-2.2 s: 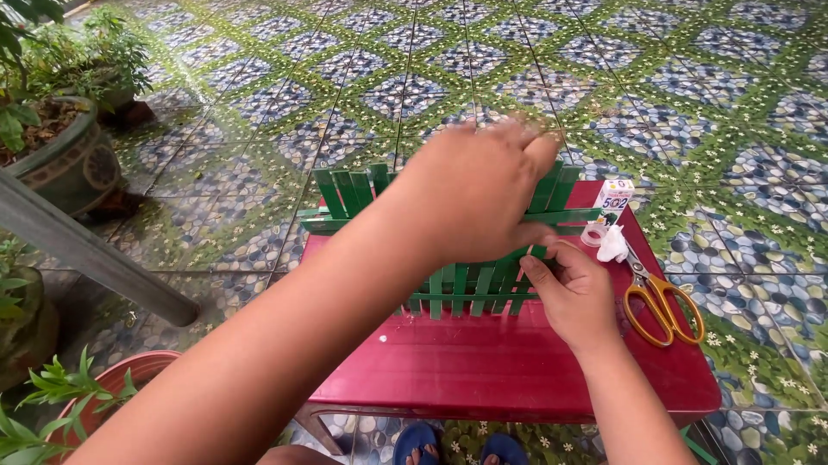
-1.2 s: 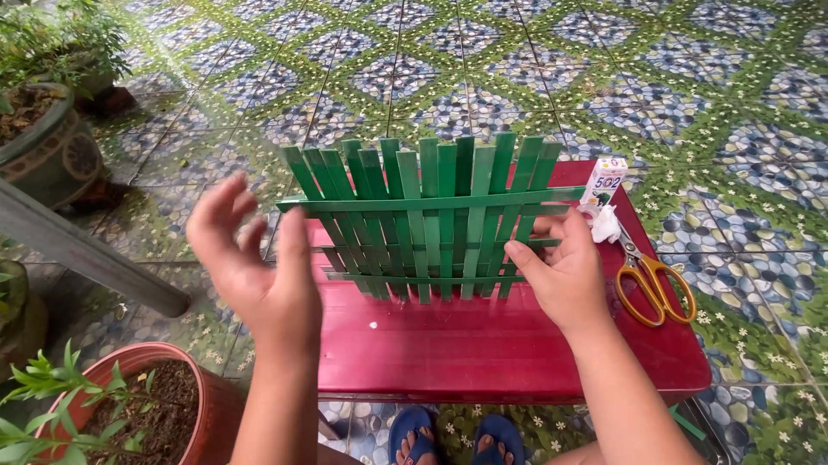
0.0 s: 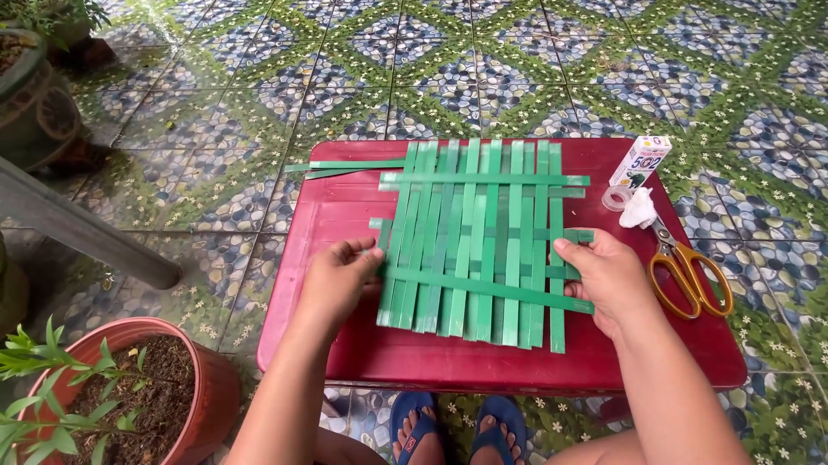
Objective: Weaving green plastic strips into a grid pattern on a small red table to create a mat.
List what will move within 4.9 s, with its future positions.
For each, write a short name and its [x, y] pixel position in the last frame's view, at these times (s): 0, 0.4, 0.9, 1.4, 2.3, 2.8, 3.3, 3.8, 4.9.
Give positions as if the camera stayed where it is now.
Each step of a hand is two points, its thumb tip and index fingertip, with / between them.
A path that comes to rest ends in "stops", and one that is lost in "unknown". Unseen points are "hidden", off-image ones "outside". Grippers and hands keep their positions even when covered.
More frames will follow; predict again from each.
woven green strip mat: [476, 240] [467, 260] [467, 266] [458, 264] stops
left hand: [383, 252]/[371, 243] [383, 287]/[371, 264] [383, 356]/[379, 295] [382, 353]/[374, 312] [382, 353]/[379, 319] [515, 399]/[529, 352] [513, 398]/[527, 350] [512, 400]/[523, 347] [489, 361]/[455, 289]
right hand: [561, 242]/[564, 239] [553, 264]/[581, 243] [542, 343]/[545, 300] [544, 366]/[550, 324] [550, 360]/[549, 336] [549, 356]/[543, 332] [545, 349]/[534, 315] [543, 348]/[539, 310] [535, 341]/[532, 306]

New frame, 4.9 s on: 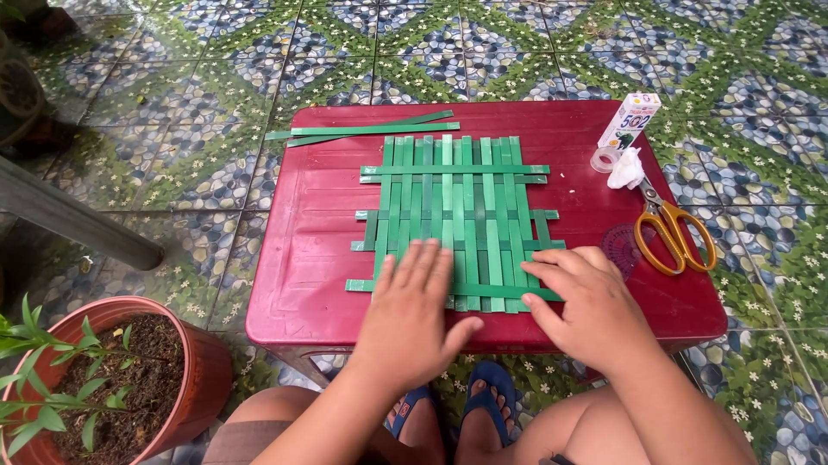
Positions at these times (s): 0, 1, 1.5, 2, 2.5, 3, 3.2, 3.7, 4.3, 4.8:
left hand: [484, 317]/[449, 250] [477, 328]/[453, 263] [479, 327]/[455, 260] [465, 350]/[447, 275] [371, 304]/[370, 281] [359, 302]/[360, 227] [356, 300]/[363, 242] [355, 303]/[355, 289] [369, 315]/[355, 294] [366, 306]/[356, 289]
right hand: [529, 299]/[525, 265] [475, 314]/[472, 266] [474, 314]/[473, 267] [482, 317]/[468, 277] [549, 314]/[546, 286] [557, 307]/[552, 228] [563, 305]/[553, 239] [561, 309]/[560, 296] stops

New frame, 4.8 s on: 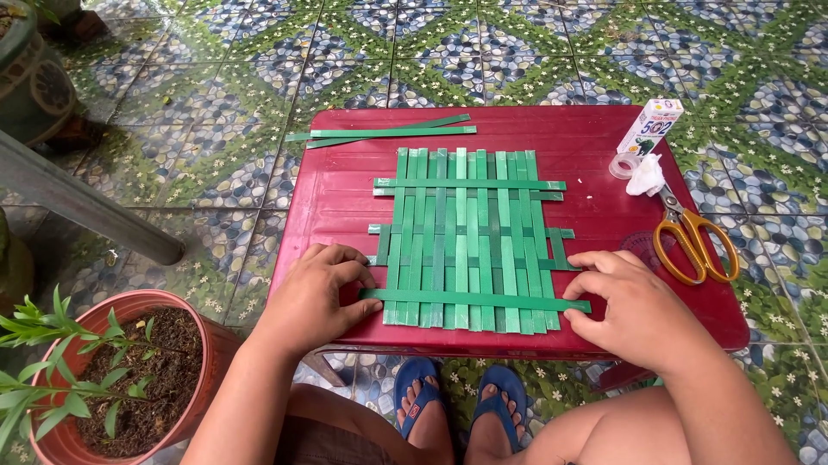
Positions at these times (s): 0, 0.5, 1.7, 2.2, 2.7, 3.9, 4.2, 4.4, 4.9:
left hand: [378, 306]/[369, 290] [378, 304]/[368, 291] [386, 318]/[367, 300] [387, 319]/[369, 298] [384, 318]/[365, 303] [286, 171]/[290, 165] [298, 169]/[305, 163] stops
right hand: [570, 315]/[571, 306] [570, 315]/[571, 306] [566, 324]/[572, 314] [567, 335]/[575, 319] [564, 330]/[574, 321] [544, 224]/[533, 212] [425, 132]/[422, 118] [409, 129]/[410, 115] [418, 169]/[427, 151]

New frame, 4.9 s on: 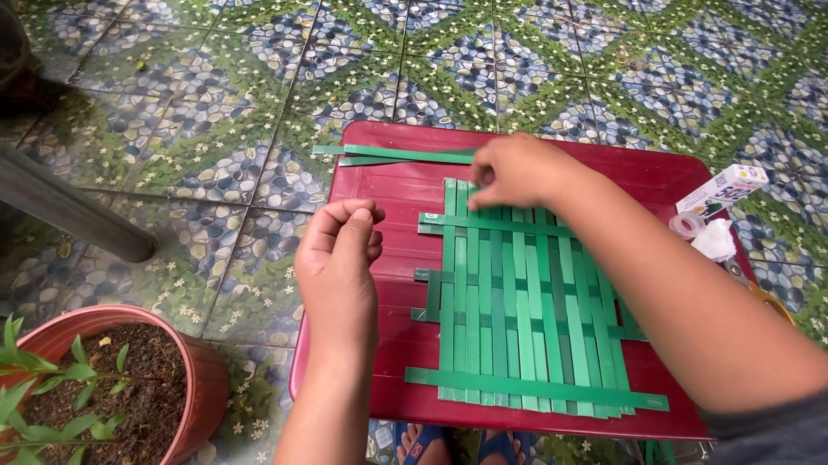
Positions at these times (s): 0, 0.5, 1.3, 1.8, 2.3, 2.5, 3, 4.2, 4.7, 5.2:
loose green plastic strip: [420, 155] [420, 155] [419, 146] [424, 130] [581, 257] [574, 304] [563, 318] [591, 338] [598, 327] [583, 269]
left hand: [363, 215]/[368, 207] [374, 222]/[379, 213] [363, 217]/[370, 210] [368, 217]/[378, 211] [431, 237]/[439, 231] [451, 246]/[456, 254] [444, 247]/[448, 249] [532, 335]/[526, 322] [508, 331]/[502, 343] [467, 294]/[448, 319]
right hand: [472, 210]/[480, 189] [473, 205]/[476, 202] [473, 154]/[479, 157] [488, 139]/[487, 144] [667, 313]/[657, 304] [667, 336]/[659, 338] [649, 341]/[644, 349] [666, 346]/[659, 352] [682, 323]/[682, 306] [682, 347]/[658, 337]

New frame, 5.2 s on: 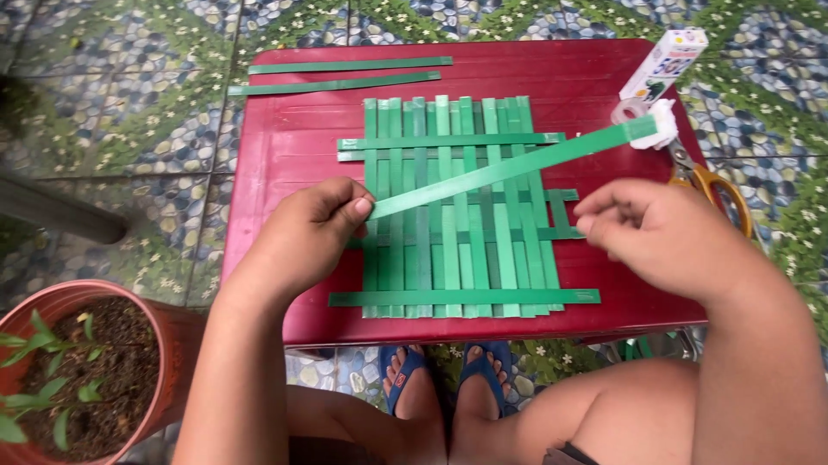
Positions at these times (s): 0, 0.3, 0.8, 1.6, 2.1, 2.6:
loose green plastic strip: [507, 169] [525, 173] [615, 169] [573, 234] [579, 216] [583, 198]
left hand: [365, 203]/[345, 230] [374, 211]/[375, 229] [404, 226]/[406, 236] [377, 233]/[369, 244] [319, 203]/[320, 212] [344, 214]/[334, 192]
right hand: [592, 227]/[573, 223] [544, 231]/[536, 214] [589, 173]/[546, 191] [568, 297]/[579, 276] [570, 240]/[578, 259] [573, 231]/[577, 227]

